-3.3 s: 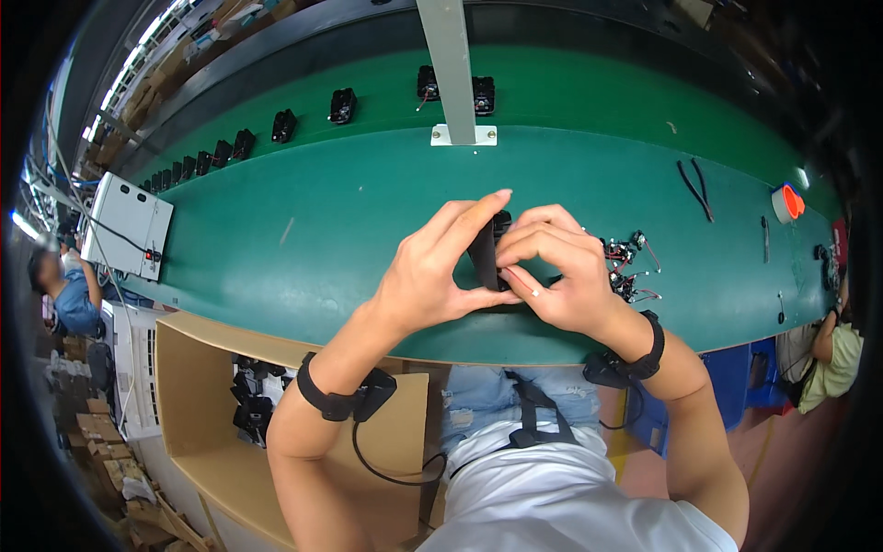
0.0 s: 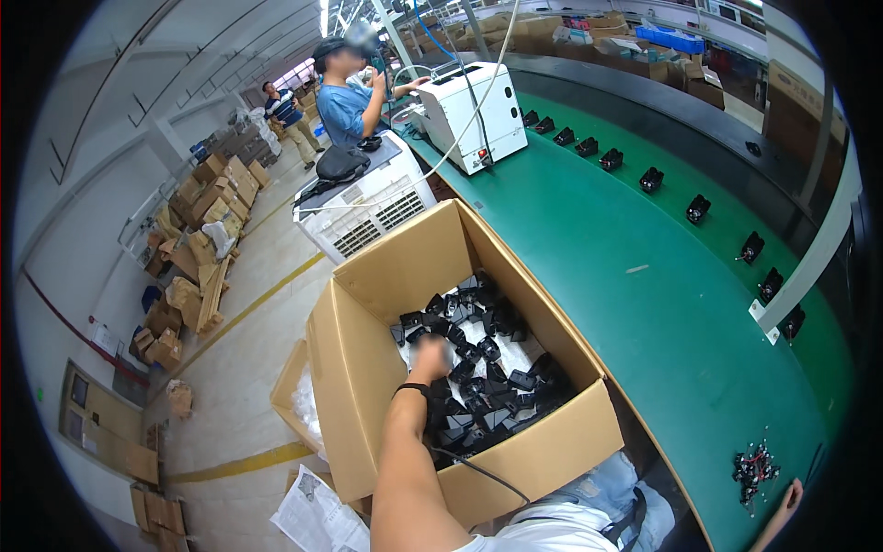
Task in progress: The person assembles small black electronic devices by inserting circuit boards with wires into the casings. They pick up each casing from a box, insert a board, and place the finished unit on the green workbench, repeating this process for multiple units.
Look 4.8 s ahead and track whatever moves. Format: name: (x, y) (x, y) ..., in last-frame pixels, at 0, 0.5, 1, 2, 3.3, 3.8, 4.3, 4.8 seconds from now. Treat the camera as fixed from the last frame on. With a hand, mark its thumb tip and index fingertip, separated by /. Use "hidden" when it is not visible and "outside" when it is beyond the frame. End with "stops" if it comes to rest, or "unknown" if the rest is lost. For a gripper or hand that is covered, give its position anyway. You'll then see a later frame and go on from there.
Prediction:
black plastic casing: hidden hidden hidden (750, 350) (747, 394) (756, 382) (743, 373) (750, 400)
left hand: (449, 374)/(439, 343) (450, 366)/(437, 339) (571, 264)/(559, 217) (735, 369)/(741, 337) (733, 420)/(749, 389) (733, 408)/(760, 352) (753, 344)/(753, 361) (758, 373)/(760, 383)

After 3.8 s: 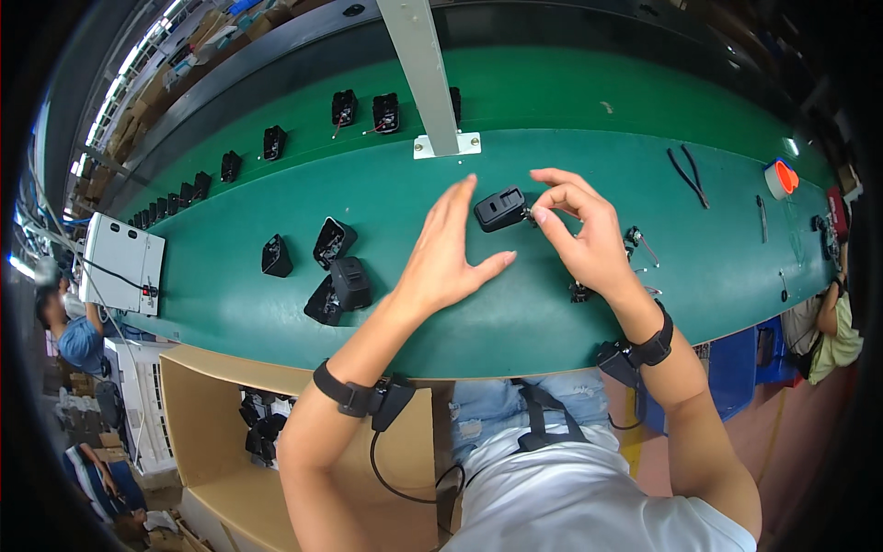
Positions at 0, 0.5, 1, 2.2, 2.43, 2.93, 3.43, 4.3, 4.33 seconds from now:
black plastic casing: (501, 210) (464, 230) (497, 255) (486, 106) stops
black plastic casing: (333, 241) (333, 241) (333, 241) (353, 224) (398, 209) (495, 271) (469, 252) (494, 261) (497, 260)
small circuit board with wires: (531, 215) (524, 231) (500, 268) hidden hidden hidden hidden hidden hidden
small circuit board with wires: hidden hidden hidden hidden hidden (570, 277) (511, 250) (539, 243) (536, 246)
left hand: (505, 254)/(475, 180) (444, 194)/(472, 199) (477, 218)/(500, 214) (367, 234)/(336, 217) (420, 220)/(385, 191) (523, 285)/(505, 257) (501, 254)/(491, 235) (488, 263)/(491, 228) (490, 268)/(494, 226)
right hand: (539, 214)/(539, 211) (534, 235)/(538, 228) (510, 273)/(513, 255) (528, 115)/(520, 91) (580, 224)/(571, 204) (569, 294)/(570, 266) (525, 258)/(515, 224) (546, 252)/(546, 245) (546, 254)/(544, 247)

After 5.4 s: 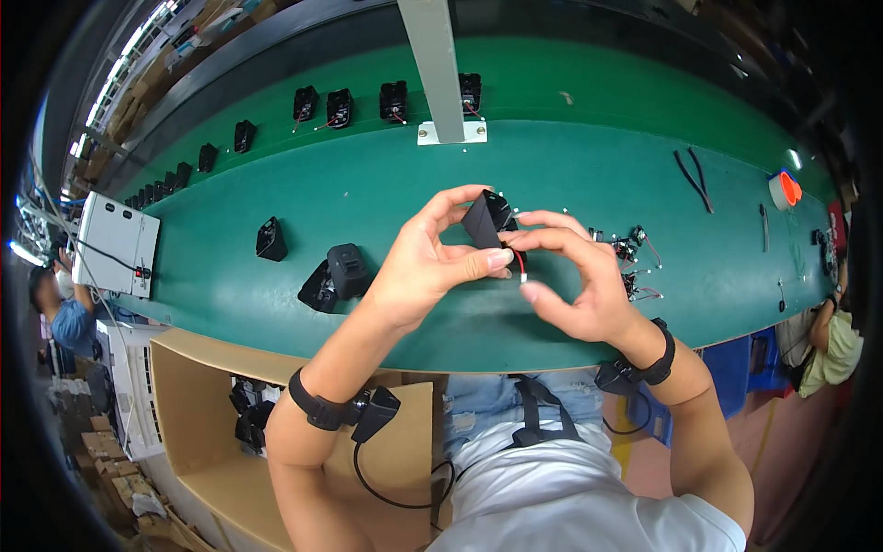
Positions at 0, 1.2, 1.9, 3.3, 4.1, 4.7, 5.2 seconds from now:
black plastic casing: (490, 222) (480, 136) (477, 103) stops
black plastic casing: (348, 270) (348, 270) (371, 262) (468, 257) (482, 265) (487, 253) (487, 269)
small circuit board with wires: hidden hidden hidden (519, 236) (509, 276) (523, 258) (504, 277)
left hand: (505, 262)/(491, 198) (456, 209)/(423, 178) (376, 290)/(365, 230) (471, 228)/(476, 204) (477, 216)/(506, 225) (480, 241)/(504, 223) (495, 238)/(501, 249)
right hand: (528, 284)/(521, 250) (509, 172)/(500, 149) (529, 180)/(514, 151) (526, 248)/(505, 213) (517, 271)/(521, 261) (535, 263)/(539, 253) (513, 279)/(521, 268)

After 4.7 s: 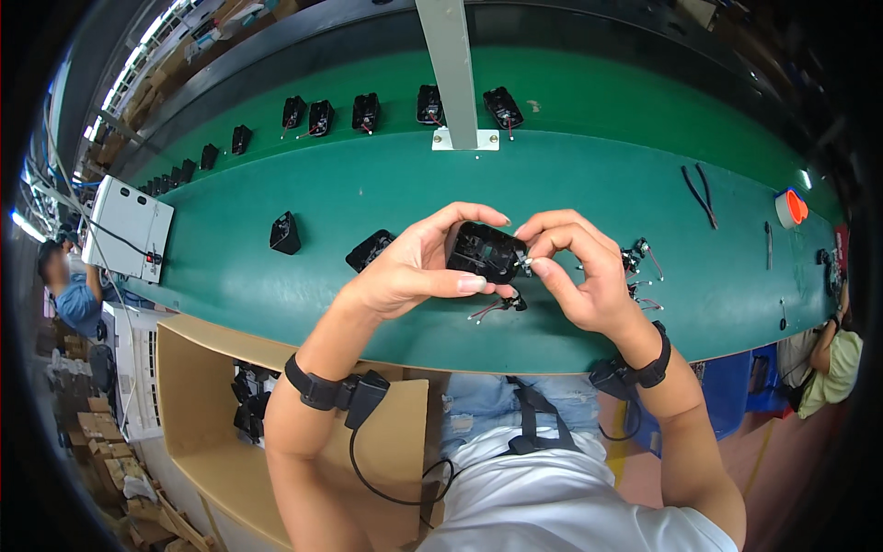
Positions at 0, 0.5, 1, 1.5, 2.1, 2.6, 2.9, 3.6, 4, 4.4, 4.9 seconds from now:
black plastic casing: (484, 253) (483, 271) (489, 269) (504, 237) (550, 98) (511, 108) stops
black plastic casing: (368, 253) (368, 253) (368, 253) (368, 253) (419, 232) (448, 251) (446, 258) (485, 271) (491, 294) (484, 302) (481, 280)
small circuit board with wires: (523, 262) (503, 280) hidden hidden hidden hidden hidden hidden hidden hidden hidden
small circuit board with wires: (513, 301) (513, 301) (513, 301) (513, 301) (513, 301) (510, 287) (507, 244) (521, 249) (508, 293) (504, 317) hidden
left hand: (480, 242)/(506, 227) (496, 241)/(503, 253) (493, 230)/(503, 257) (457, 197)/(459, 216) (426, 253)/(416, 210) (457, 266)/(453, 217) (440, 281)/(457, 228) (491, 297)/(501, 242) (487, 321)/(515, 263) (480, 328)/(516, 270) (487, 295)/(507, 231)
right hand: (534, 268)/(539, 258) (512, 282)/(521, 271) (508, 300)/(504, 278) (556, 231)/(549, 240) (559, 117)/(553, 100) (515, 301)/(505, 274) (514, 246)/(510, 229) (540, 260)/(529, 249) (524, 297)/(525, 289) (519, 312)/(518, 312) (523, 323)/(505, 297)

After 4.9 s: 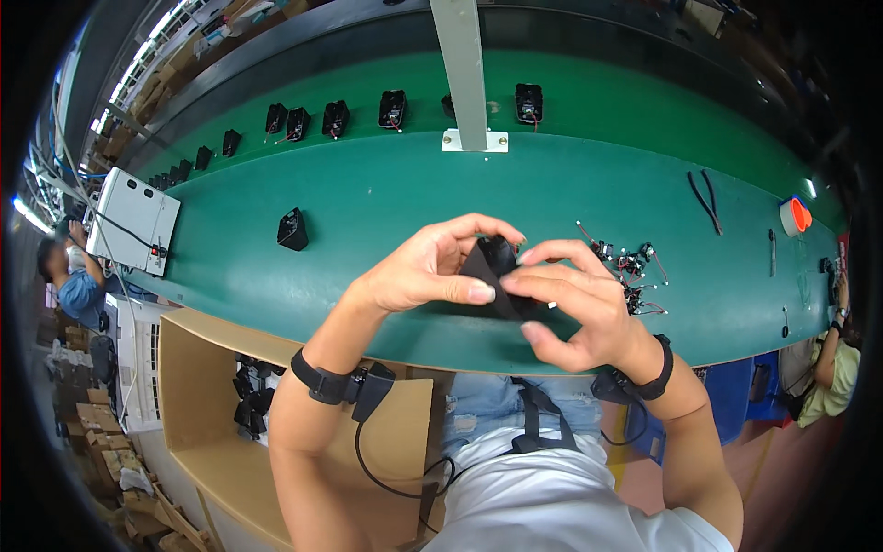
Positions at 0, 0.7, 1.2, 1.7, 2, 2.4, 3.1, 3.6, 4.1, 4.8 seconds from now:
black plastic casing: (493, 275) (511, 256) (590, 108) (549, 107) stops
black plastic casing: (291, 229) (291, 229) (291, 229) (361, 219) (408, 214) (483, 264) (488, 268) (503, 266) (525, 196) (591, 123)
small circuit board with wires: (516, 239) (516, 239) (516, 239) (513, 245) (521, 240) (510, 270) (505, 290) hidden hidden hidden
left hand: (494, 294)/(515, 231) (507, 224)/(494, 195) (367, 215)/(336, 191) (358, 216)/(332, 195) (417, 235)/(411, 198) (479, 300)/(500, 247) (479, 259)/(502, 256) (507, 241)/(518, 267) (422, 224)/(430, 229) (317, 392)/(277, 386)
right hand: (529, 322)/(512, 295) (536, 282)/(518, 268) (590, 134)/(586, 116) (525, 254)/(511, 237) (521, 246)/(517, 238) (518, 274)/(517, 263) (515, 312)/(517, 296) (519, 310)/(514, 265) (549, 250)/(547, 219) (673, 122)/(665, 97)

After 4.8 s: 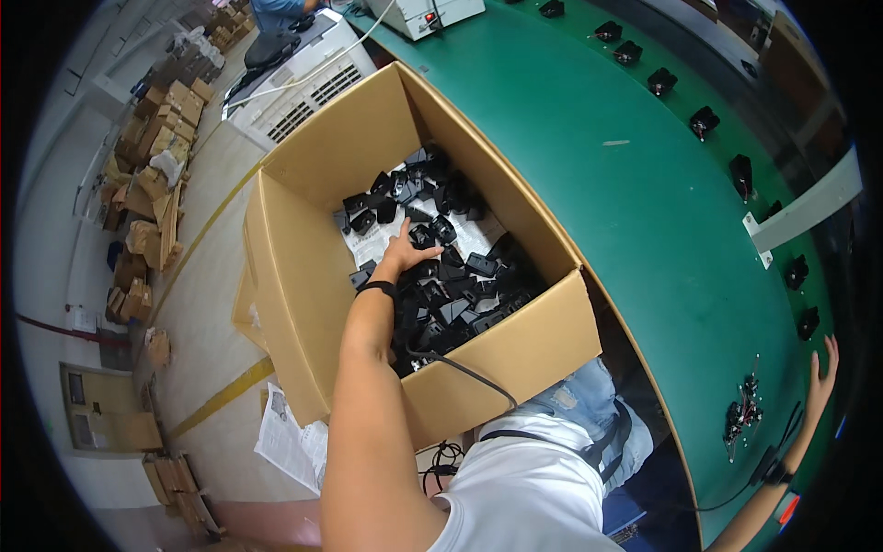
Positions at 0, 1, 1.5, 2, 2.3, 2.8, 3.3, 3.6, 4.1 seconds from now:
black plastic casing: hidden hidden hidden hidden (536, 63) (536, 63) (636, 88) (756, 311) (741, 290)
black plastic casing: hidden hidden hidden hidden (656, 198) (677, 233) stops
pile of wired circuit boards: (742, 411) (742, 411) (742, 411) (742, 411) (739, 407) (735, 400) (730, 394) (744, 342) (729, 330)
left hand: (441, 256)/(404, 217) (454, 315)/(454, 287) (456, 297)/(457, 273) (502, 180)/(527, 135) (635, 231)/(640, 208) (548, 88)/(539, 46) (638, 103)/(630, 71) (731, 325)/(769, 289) (726, 317)/(746, 262)
right hand: (817, 358)/(827, 340) (764, 382)/(773, 358) (765, 386)/(768, 370) (750, 380)/(754, 366) (741, 373)/(744, 357) (724, 382)/(731, 369) (709, 412)/(746, 383) (734, 347)/(758, 313) (750, 352)/(755, 340)

